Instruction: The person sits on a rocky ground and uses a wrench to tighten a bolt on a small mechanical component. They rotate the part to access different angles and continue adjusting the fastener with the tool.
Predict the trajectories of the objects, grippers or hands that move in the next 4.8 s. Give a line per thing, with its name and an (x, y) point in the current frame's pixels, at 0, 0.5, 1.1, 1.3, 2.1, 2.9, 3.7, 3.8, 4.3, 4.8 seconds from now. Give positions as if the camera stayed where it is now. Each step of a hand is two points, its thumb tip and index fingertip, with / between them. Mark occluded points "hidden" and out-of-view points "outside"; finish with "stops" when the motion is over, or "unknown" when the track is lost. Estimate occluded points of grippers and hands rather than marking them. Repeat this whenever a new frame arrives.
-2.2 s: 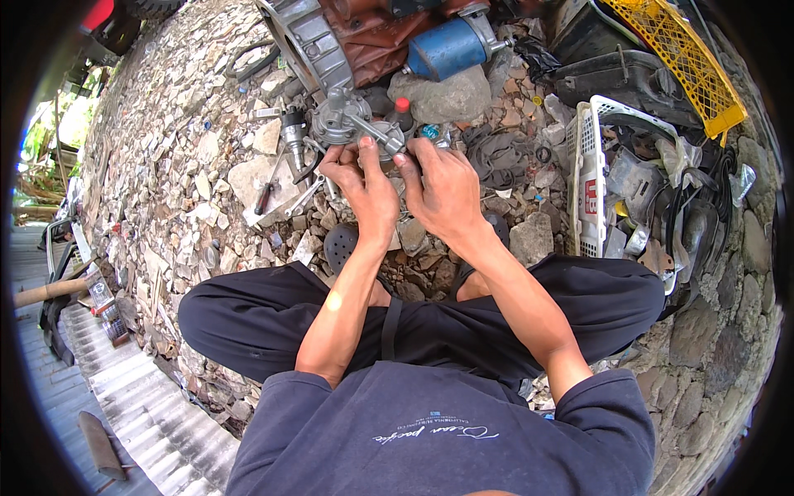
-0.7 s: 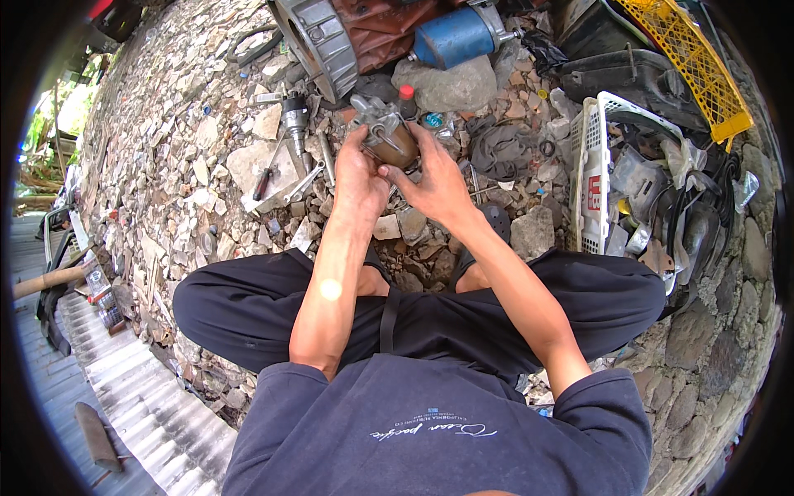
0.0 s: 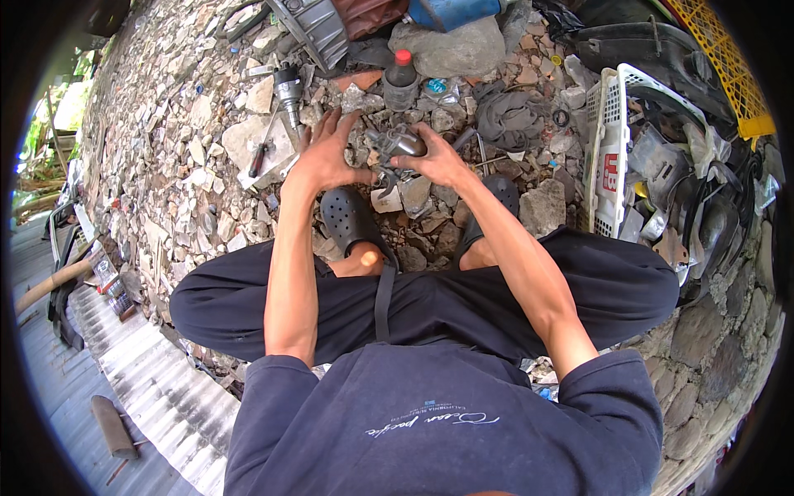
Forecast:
grey metal fuel pump: (395, 145) (379, 171) (379, 142) (384, 145) (385, 156) (387, 159) (386, 158) (387, 159) (383, 159) (391, 161)
small silver wrench: (483, 154) (483, 154) (483, 154) (481, 147) (409, 162) (408, 161) (402, 158) (403, 157) (396, 157) (393, 182)
left hand: (376, 175)/(357, 118) (371, 188)/(375, 148) (374, 157)/(367, 125) (380, 163)/(369, 125) (401, 171)/(370, 142) (402, 174)/(374, 143) (401, 173)/(372, 145) (400, 172)/(371, 145) (395, 171)/(368, 147) (386, 172)/(374, 156)
right hand: (392, 164)/(407, 132) (377, 190)/(382, 152) (482, 164)/(491, 157) (484, 159)/(489, 152) (416, 172)/(425, 173) (416, 168)/(421, 179) (412, 164)/(414, 162) (410, 161)/(414, 158) (401, 157)/(407, 160) (392, 167)/(388, 170)

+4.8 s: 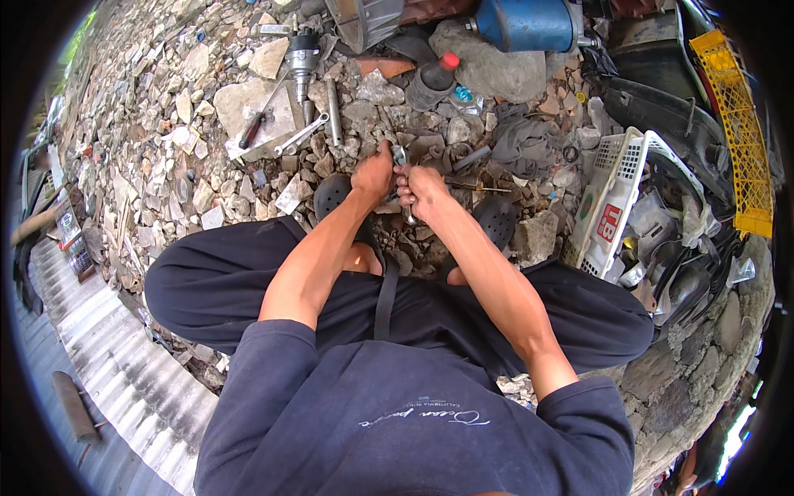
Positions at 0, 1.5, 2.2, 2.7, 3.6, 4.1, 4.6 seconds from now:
small silver wrench: (404, 188) (413, 139) (428, 157) (410, 154) (407, 160) (406, 161) (423, 164)
left hand: (388, 169)/(379, 149) (397, 167)/(377, 134) (404, 170)/(373, 133) (401, 175)/(374, 135) (400, 181)/(379, 141) (389, 180)/(378, 146) (403, 177)/(388, 140)
right hand: (401, 169)/(396, 171) (407, 144)/(409, 136) (420, 162)/(432, 160) (406, 159)/(413, 151) (405, 166)/(414, 153) (400, 165)/(413, 162) (413, 170)/(435, 166)

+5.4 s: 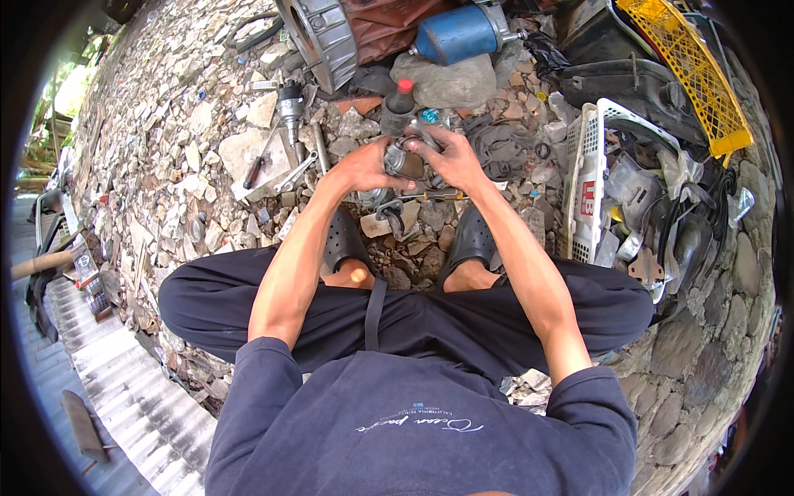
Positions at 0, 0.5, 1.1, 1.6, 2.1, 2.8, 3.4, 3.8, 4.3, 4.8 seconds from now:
grey metal fuel pump: (402, 160) (415, 169) (387, 119) (386, 127) (384, 143) (353, 156) (314, 179) (312, 191) (296, 195) (289, 201)
small silver wrench: (426, 136) (428, 149) (443, 89) (448, 93) (412, 119) (439, 151) (448, 156) (439, 167) stops
left hand: (411, 190)/(395, 144) (422, 197)/(401, 149) (415, 126)/(390, 113) (397, 93)/(388, 99) (397, 114)/(386, 115) (332, 123)/(347, 136) (277, 155)/(304, 158) (276, 173)/(302, 172) (261, 189)/(289, 180) (252, 192)/(281, 181)
right hand: (413, 146)/(417, 133) (417, 155)/(425, 151) (424, 89)/(424, 102) (437, 83)/(429, 108) (408, 126)/(411, 140) (441, 165)/(447, 154) (448, 168)/(449, 154) (423, 175)/(421, 164) (402, 193)/(414, 192) (401, 181)/(408, 179)

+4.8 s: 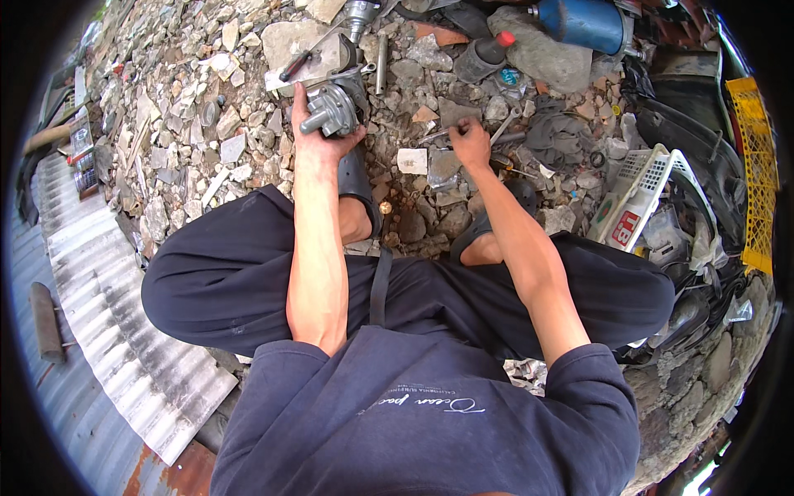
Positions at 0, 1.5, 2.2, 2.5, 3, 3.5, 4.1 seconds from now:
grey metal fuel pump: (333, 108) (297, 135) (298, 134) (301, 133) (301, 132) (307, 131) (363, 115)
left hand: (293, 86)/(330, 83) (259, 122)/(293, 114) (261, 123)/(293, 112) (265, 119)/(296, 113) (266, 118)/(298, 112) (271, 115)/(303, 109) (326, 85)/(360, 89)
right hand: (454, 127)/(460, 127) (430, 164)/(435, 148) (423, 152)/(430, 143) (414, 178)/(420, 167) (413, 186)/(426, 170) (436, 156)/(430, 141) (443, 137)/(442, 117)

